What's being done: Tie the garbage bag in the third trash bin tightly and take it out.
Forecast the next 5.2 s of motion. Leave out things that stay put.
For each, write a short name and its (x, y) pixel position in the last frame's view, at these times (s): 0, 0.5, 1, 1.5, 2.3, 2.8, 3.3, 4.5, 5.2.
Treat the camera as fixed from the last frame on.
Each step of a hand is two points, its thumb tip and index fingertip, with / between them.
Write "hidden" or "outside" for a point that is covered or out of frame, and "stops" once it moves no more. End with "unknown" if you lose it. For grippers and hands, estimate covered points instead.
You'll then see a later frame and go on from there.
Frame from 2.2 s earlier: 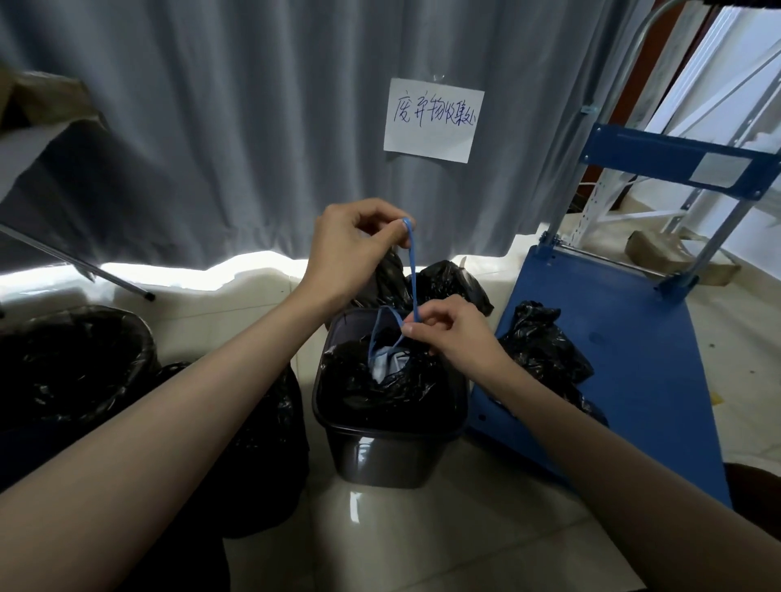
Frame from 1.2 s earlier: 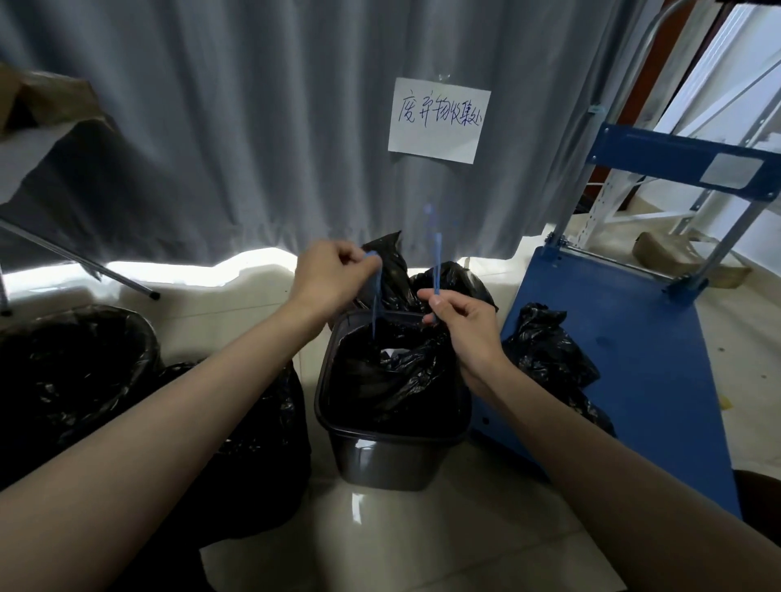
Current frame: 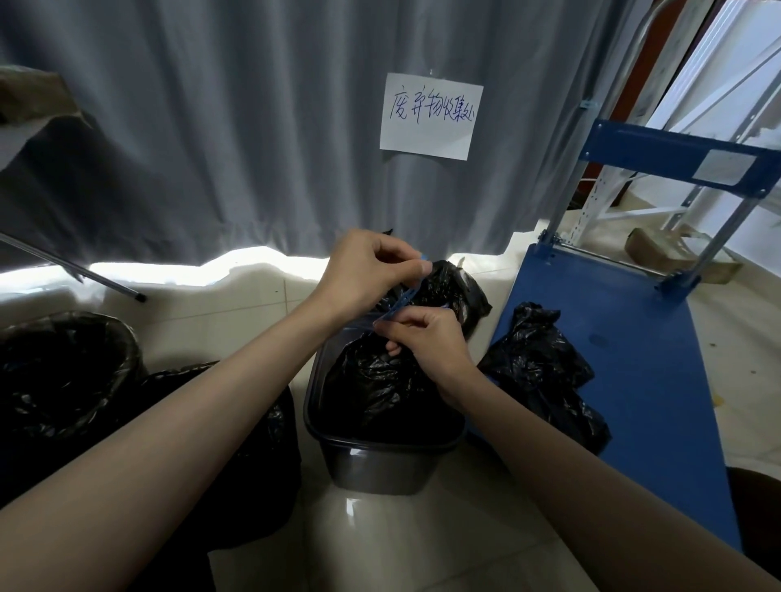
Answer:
filled black garbage bag with blue drawstring: (381, 381) (395, 394) (387, 390) (391, 389) (391, 394) (391, 397) (383, 382) stops
left hand: (429, 267)/(425, 268) (390, 363)/(376, 360) (398, 331)/(385, 332) (420, 329)/(413, 326) (415, 332)/(408, 330) (415, 340)/(411, 343) (391, 322)/(389, 317) (363, 317)/(359, 319) (380, 326)/(373, 318)
right hand: (379, 325)/(380, 331) (406, 317)/(405, 319) (417, 317)/(413, 316) (420, 316)/(415, 315) (422, 316)/(415, 326) (411, 332)/(410, 336) (400, 322)/(403, 327) (420, 329)/(426, 349) (409, 353)/(407, 344)

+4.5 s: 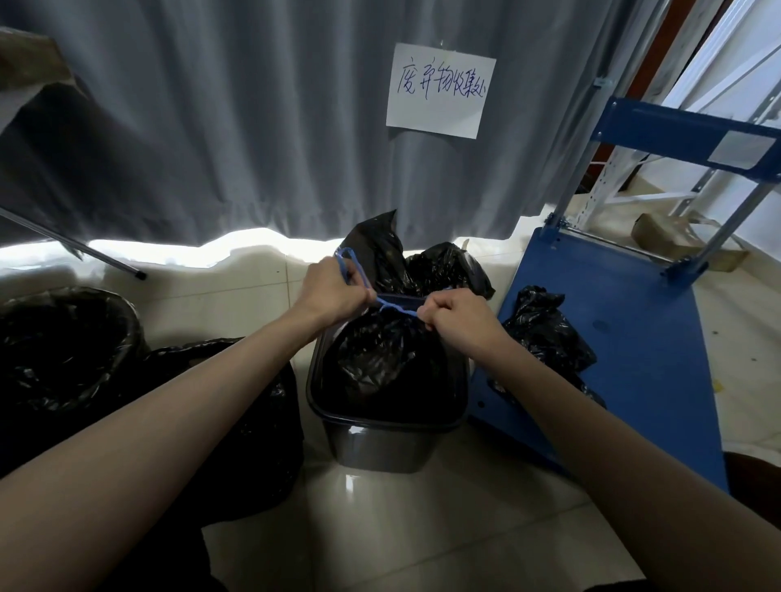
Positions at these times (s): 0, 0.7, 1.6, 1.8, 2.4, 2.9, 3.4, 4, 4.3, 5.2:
filled black garbage bag with blue drawstring: (384, 359) (383, 361) (389, 371) (388, 369) (389, 379) (383, 373) (382, 369) (386, 361) stops
left hand: (367, 295)/(362, 297) (384, 305)/(376, 297) (396, 326)/(394, 316) (395, 312)/(386, 314) (390, 313)/(385, 320) (404, 295)/(391, 300) (414, 291)/(402, 298) (397, 310)/(390, 298) (397, 312)/(396, 306) (379, 304)/(388, 307)
right hand: (424, 309)/(430, 328) (412, 332)/(410, 323) (411, 298)/(397, 306) (412, 291)/(398, 299) (410, 310)/(399, 316) (393, 317)/(392, 327) (402, 306)/(391, 312) (408, 289)/(396, 297) (416, 284)/(403, 294) (391, 310)/(396, 299)

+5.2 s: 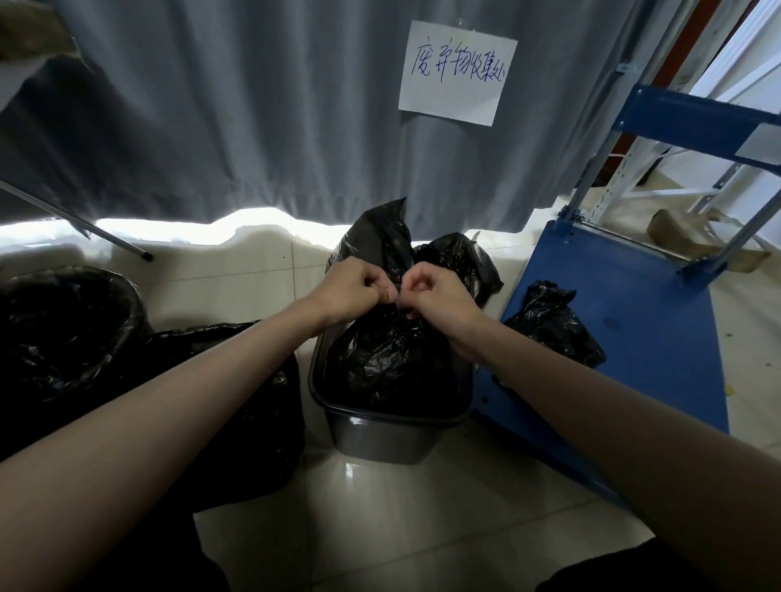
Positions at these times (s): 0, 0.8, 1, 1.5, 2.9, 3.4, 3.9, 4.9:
filled black garbage bag with blue drawstring: (388, 354) (383, 360) (381, 360) (377, 360) (382, 367) (389, 361) (389, 366) (393, 378)
left hand: (386, 295)/(394, 298) (380, 304)/(392, 312) (382, 306)/(391, 316) (378, 301)/(390, 310) (370, 285)/(380, 286) (382, 305)/(379, 294) (406, 318)/(380, 308) (396, 317)/(391, 320)
right hand: (398, 301)/(403, 291) (408, 313)/(404, 306) (410, 317)/(400, 312) (379, 314)/(395, 308) (392, 338)/(404, 338) (411, 313)/(420, 317) (400, 318)/(404, 320) (405, 339)/(413, 341)

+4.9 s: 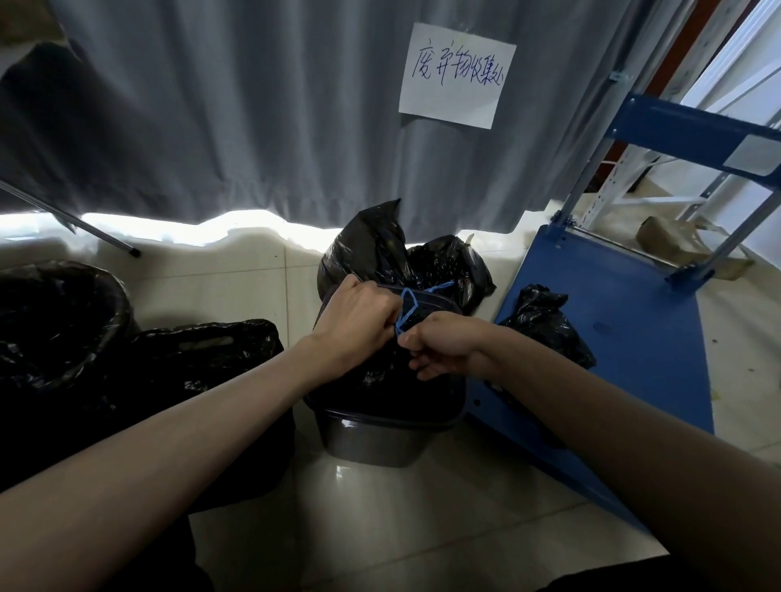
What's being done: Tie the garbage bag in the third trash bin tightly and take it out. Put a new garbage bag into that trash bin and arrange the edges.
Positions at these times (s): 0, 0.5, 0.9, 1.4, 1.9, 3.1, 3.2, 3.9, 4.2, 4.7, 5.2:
filled black garbage bag with blue drawstring: (386, 381) (386, 377) (387, 366) (388, 338) (389, 277) (272, 210) (274, 219) (281, 249) (292, 254) stops
empty black garbage bag: (545, 330) (545, 330) (545, 330) (545, 330) (545, 330) (545, 330) (545, 330) (545, 330) (545, 330) (562, 350) (577, 350)
left hand: (389, 319)/(385, 322) (388, 363)/(385, 309) (370, 308)/(384, 297) (364, 244)/(379, 235) (349, 92)/(382, 60) (248, 125)/(259, 111) (247, 141)/(259, 130) (338, 234)/(327, 209) (409, 227)/(397, 204) (533, 332)/(525, 312) (520, 340)/(520, 337)
right hand: (399, 341)/(406, 344) (409, 335)/(408, 329) (417, 311)/(409, 305) (421, 252)/(417, 255) (457, 170)/(456, 178) (304, 161)/(287, 154) (300, 179)/(284, 169) (353, 240)/(351, 215) (415, 239)/(414, 210) (559, 353)/(558, 337) (592, 328)/(597, 338)

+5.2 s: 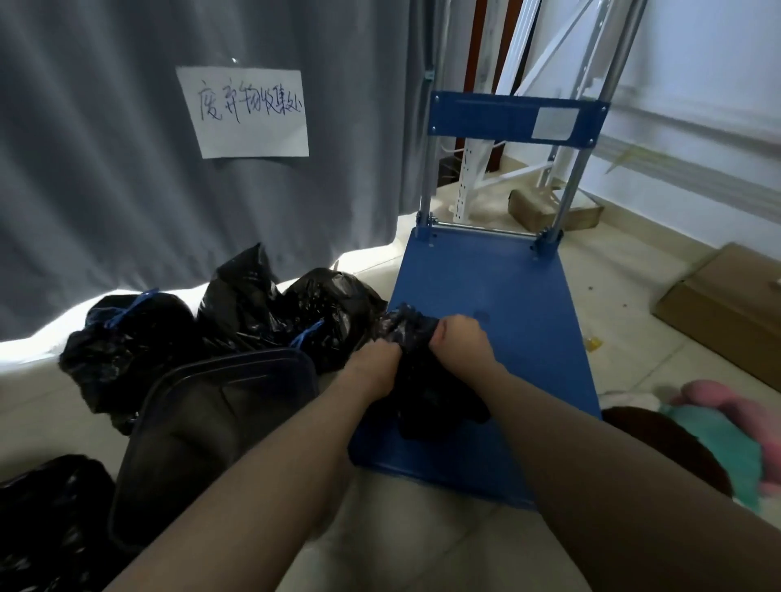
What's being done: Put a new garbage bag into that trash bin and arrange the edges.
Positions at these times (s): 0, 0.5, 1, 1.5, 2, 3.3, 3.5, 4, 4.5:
empty black garbage bag: (421, 370) (338, 306) (281, 337) (289, 403) (263, 443) (288, 429) (300, 411) (285, 401) (266, 443)
left hand: (387, 366)/(390, 361) (235, 300)/(233, 294) (75, 300)/(60, 307) (162, 457)/(187, 389) (205, 452)/(219, 418) (156, 538)/(171, 450) (220, 527)/(214, 409) (181, 393)/(193, 384) (207, 470)/(180, 438)
right hand: (446, 333)/(450, 344) (391, 273)/(365, 273) (317, 297)/(304, 302) (300, 367)/(281, 387) (208, 463)/(235, 422) (279, 308)/(278, 319) (273, 278)/(263, 293) (301, 321)/(284, 316) (292, 377)/(282, 391)

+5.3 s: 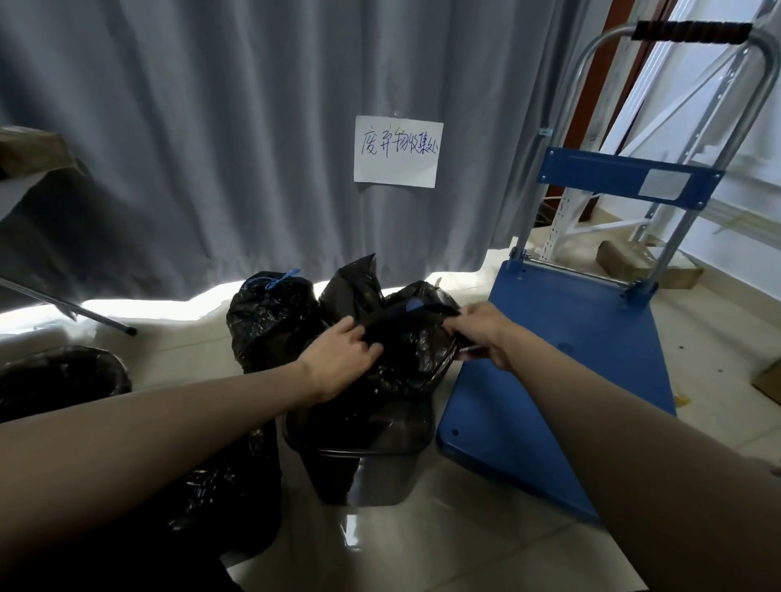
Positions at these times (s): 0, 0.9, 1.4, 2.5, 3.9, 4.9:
empty black garbage bag: (400, 358) (368, 397) (363, 397) (367, 384) (365, 401) (351, 391)
left hand: (357, 359)/(369, 347) (322, 422)/(320, 404) (341, 368)/(347, 344) (333, 321)/(344, 315) (374, 342)/(387, 322) (291, 374)/(323, 372)
right hand: (448, 329)/(451, 326) (416, 363)/(419, 335) (383, 347)/(388, 353) (427, 352)/(416, 325) (408, 370)/(407, 356) (364, 402)/(363, 413)

